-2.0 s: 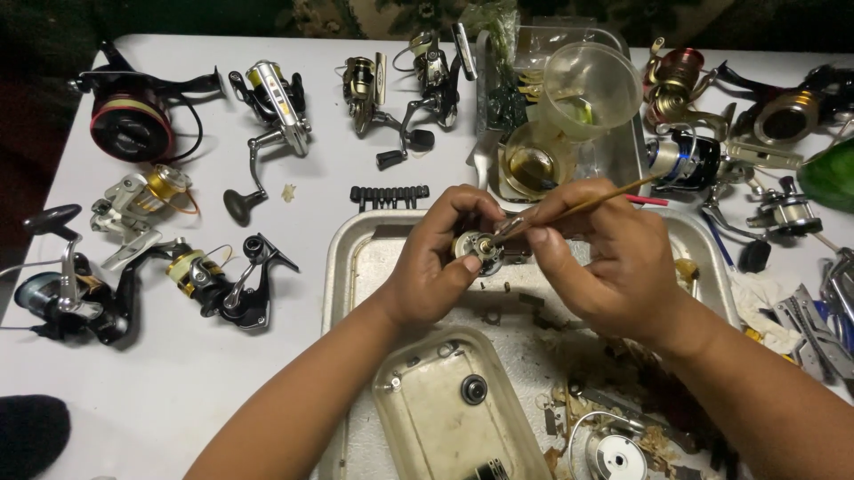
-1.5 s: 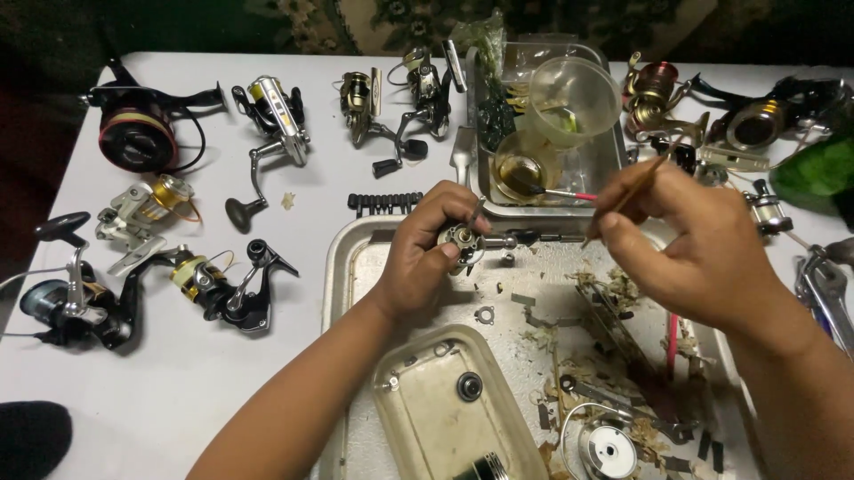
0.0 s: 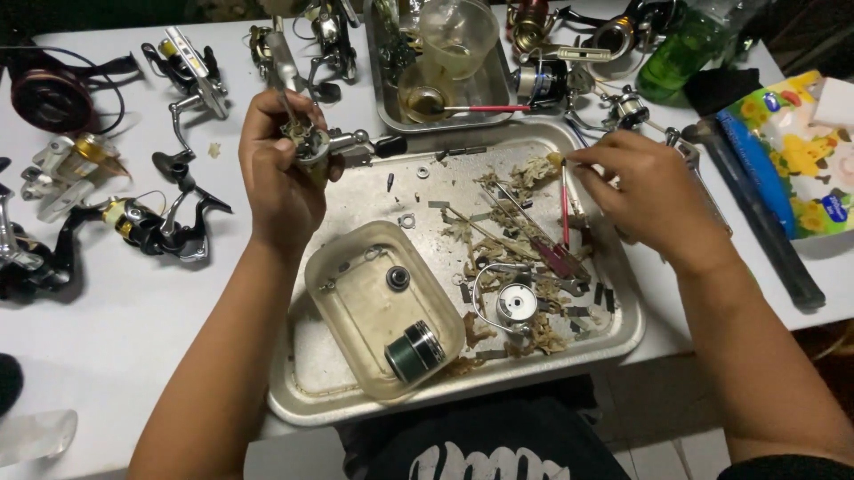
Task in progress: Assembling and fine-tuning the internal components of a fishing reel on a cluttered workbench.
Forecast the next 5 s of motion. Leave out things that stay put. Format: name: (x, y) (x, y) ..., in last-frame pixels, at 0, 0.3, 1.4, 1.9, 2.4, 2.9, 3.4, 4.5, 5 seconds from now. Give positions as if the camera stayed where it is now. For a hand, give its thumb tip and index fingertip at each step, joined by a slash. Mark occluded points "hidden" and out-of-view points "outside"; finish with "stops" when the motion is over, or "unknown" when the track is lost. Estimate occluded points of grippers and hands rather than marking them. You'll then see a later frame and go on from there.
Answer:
silver fishing reel body with shaft and handle: (310, 144) (308, 163) (294, 161) (289, 159) (291, 164) (293, 164) (297, 164) (314, 168) (329, 176)
crumpled stained tissue: (536, 172) (534, 172) (527, 173) (496, 221) stops
small silver ball bearing: (423, 172) (423, 172) (423, 172) (423, 172) (425, 170) (427, 167) (439, 166) (410, 131) (338, 123)
left hand: (293, 146)/(305, 109) (296, 163)/(308, 129) (284, 161)/(291, 140) (275, 158)/(281, 137) (275, 164)/(288, 142) (280, 165)/(293, 143) (282, 166)/(294, 143) (300, 170)/(320, 145) (300, 174)/(332, 146)
right hand: (579, 168)/(569, 157) (538, 178)/(529, 168) (543, 174)/(532, 157) (467, 174)/(456, 160) (435, 178)/(432, 165) (434, 172)/(432, 159) (445, 172)/(436, 153) (416, 132)/(410, 116) (345, 127)/(343, 107)

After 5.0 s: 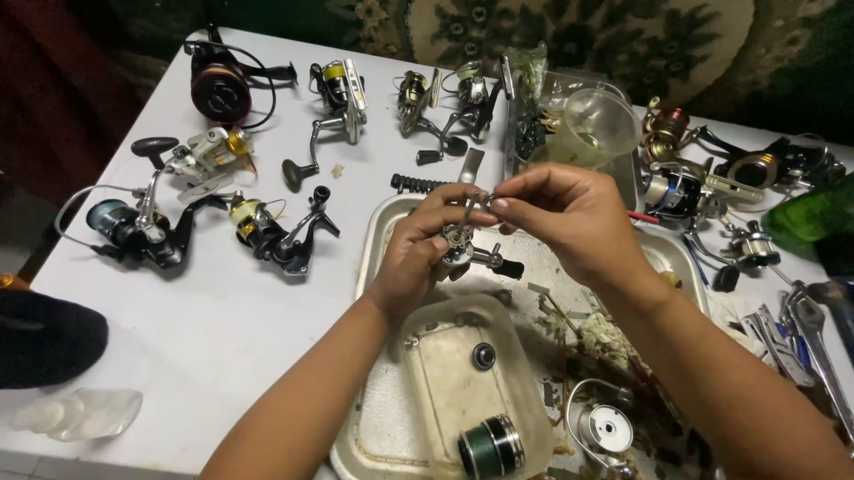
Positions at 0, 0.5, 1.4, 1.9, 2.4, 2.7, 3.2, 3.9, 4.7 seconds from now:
silver fishing reel body with shaft and handle: (455, 245) (473, 232) (493, 229) (487, 228) (459, 209) (444, 199) (443, 197) (451, 200) (457, 208)
small silver ball bearing: (486, 201) (520, 186) (525, 183) (528, 182) (496, 161) (470, 150) (470, 150) (479, 154) hidden
tiny thin metal washer: hidden hidden hidden hidden hidden hidden hidden (533, 204) (480, 160)
left hand: (430, 237)/(465, 216) (462, 227)/(504, 197) (482, 228)/(522, 202) (485, 217)/(524, 198) (448, 208)/(490, 173) (431, 194)/(467, 160) (434, 198)/(465, 156) (437, 200)/(473, 164) (450, 204)/(479, 171)
right hand: (494, 209)/(498, 188) (537, 180)/(537, 166) (522, 197)/(526, 178) (545, 192)/(548, 155) (603, 206)/(621, 233) (529, 278)/(531, 274) (491, 284)/(492, 277) (544, 204)/(535, 196) (483, 156)/(479, 152)

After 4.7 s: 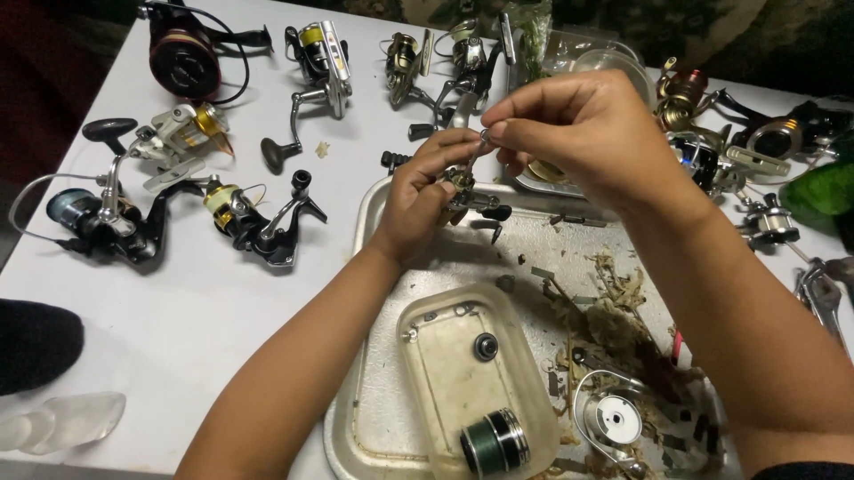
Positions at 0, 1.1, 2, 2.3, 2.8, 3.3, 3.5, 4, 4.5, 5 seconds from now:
silver fishing reel body with shaft and handle: (458, 188) (453, 189) (451, 187) (447, 189) (446, 190) (463, 186) (512, 195) (568, 192) (534, 196) (530, 200)
small silver ball bearing: hidden (488, 130) (482, 127) (487, 126) (480, 129) (502, 125) (571, 131) (625, 132) (648, 142) (646, 149)
tiny thin metal washer: (484, 135) (461, 178) hidden hidden hidden hidden hidden hidden hidden hidden
left hand: (450, 184)/(482, 146) (452, 184)/(483, 144) (437, 186)/(477, 143) (434, 186)/(475, 141) (431, 190)/(473, 143) (447, 185)/(495, 136) (495, 186)/(565, 150) (566, 156)/(613, 161) (524, 185)/(569, 152) (520, 191)/(557, 162)
right hand: (488, 130)/(483, 125) (465, 182)/(459, 176) (654, 333)/(670, 340) (737, 410)/(746, 382) (782, 409)/(793, 392) (806, 383)/(818, 366) (772, 261)/(775, 245) (629, 172)/(643, 129) (643, 165)/(647, 131) (663, 160)/(644, 132)

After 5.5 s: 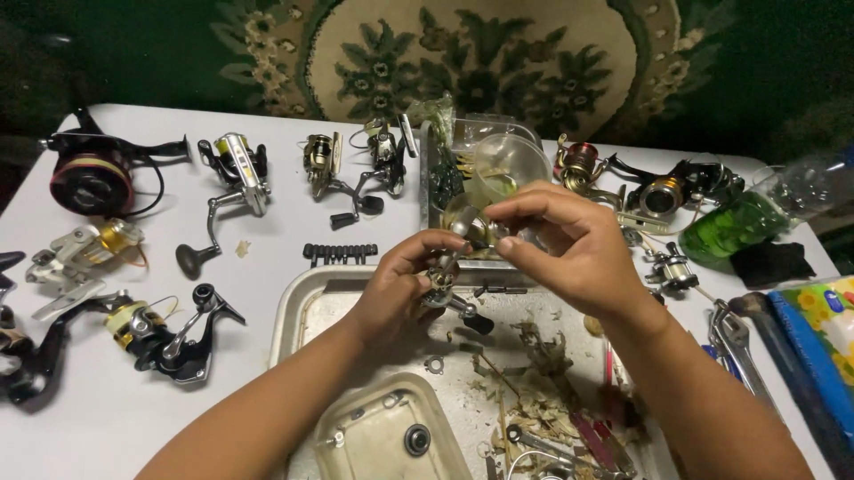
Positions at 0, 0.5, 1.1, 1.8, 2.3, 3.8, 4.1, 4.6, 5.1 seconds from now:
silver fishing reel body with shaft and handle: (440, 284) (441, 286) (431, 284) (423, 283) (420, 280) (416, 274) stops
small silver ball bearing: (498, 232) (490, 244) (513, 232) (500, 237) (491, 249) (488, 246) (484, 245) (488, 243) (484, 251)
left hand: (426, 286)/(458, 250) (428, 299)/(460, 260) (416, 281)/(444, 248) (410, 276)/(439, 245) (409, 274)/(439, 241) (403, 272)/(434, 234) stops
right hand: (492, 250)/(487, 216) (489, 262)/(492, 227) (518, 248)/(515, 210) (493, 255)/(495, 220) (486, 266)/(487, 240) (479, 260)/(482, 231) stops

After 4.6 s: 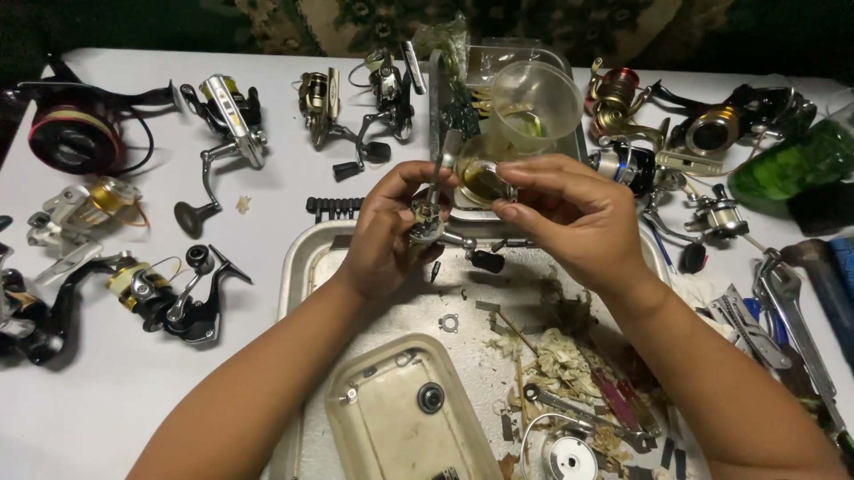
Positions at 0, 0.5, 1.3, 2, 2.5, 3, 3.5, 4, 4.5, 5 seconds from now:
silver fishing reel body with shaft and handle: (424, 223) (426, 225) (427, 225) (443, 239) (452, 244) (456, 248) (472, 250) (662, 273) (756, 338) (735, 355)
small silver ball bearing: (510, 192) (506, 200) (513, 190) (515, 185) (485, 199) (473, 226) (479, 241) (692, 275) (779, 353) (758, 363)
left hand: (413, 219)/(445, 176) (414, 220)/(445, 177) (414, 221)/(444, 179) (427, 231)/(459, 189) (438, 243)/(473, 191) (445, 247)/(475, 189) (460, 244)/(491, 174) (649, 261)/(723, 188) (759, 336)/(849, 278) (752, 347)/(826, 301)
right hand: (498, 212)/(504, 176) (497, 216)/(502, 184) (505, 210)/(508, 175) (517, 206)/(519, 154) (499, 216)/(486, 172) (479, 235)/(461, 196) (489, 245)/(473, 220) (697, 290)/(687, 245) (778, 374)/(780, 333) (760, 389)/(757, 351)

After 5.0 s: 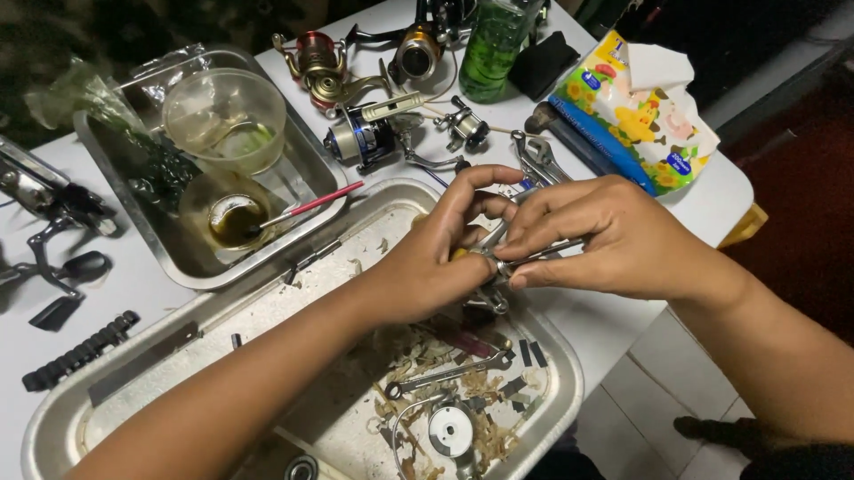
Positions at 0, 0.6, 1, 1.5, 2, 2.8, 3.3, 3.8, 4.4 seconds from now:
silver fishing reel body with shaft and handle: (488, 269) (487, 268) (483, 273) (461, 282) (445, 289) (433, 297) (435, 297) (430, 298) (232, 424)
small silver ball bearing: (503, 268) (501, 269) (500, 277) (477, 280) (462, 285) hidden hidden hidden hidden
left hand: (494, 256)/(522, 183) (489, 261)/(518, 186) (491, 269)/(519, 189) (463, 277)/(495, 188) (453, 279)/(477, 213) (457, 307)/(480, 220) (461, 302)/(484, 225) (443, 308)/(473, 218) (238, 425)/(235, 336)
right hand: (515, 288)/(497, 258) (513, 284)/(498, 258) (515, 291)/(493, 268) (497, 300)/(478, 270) (480, 308)/(467, 278) (474, 292)/(458, 276) (472, 300)/(462, 282) (470, 304)/(454, 285) (482, 305)/(467, 280)

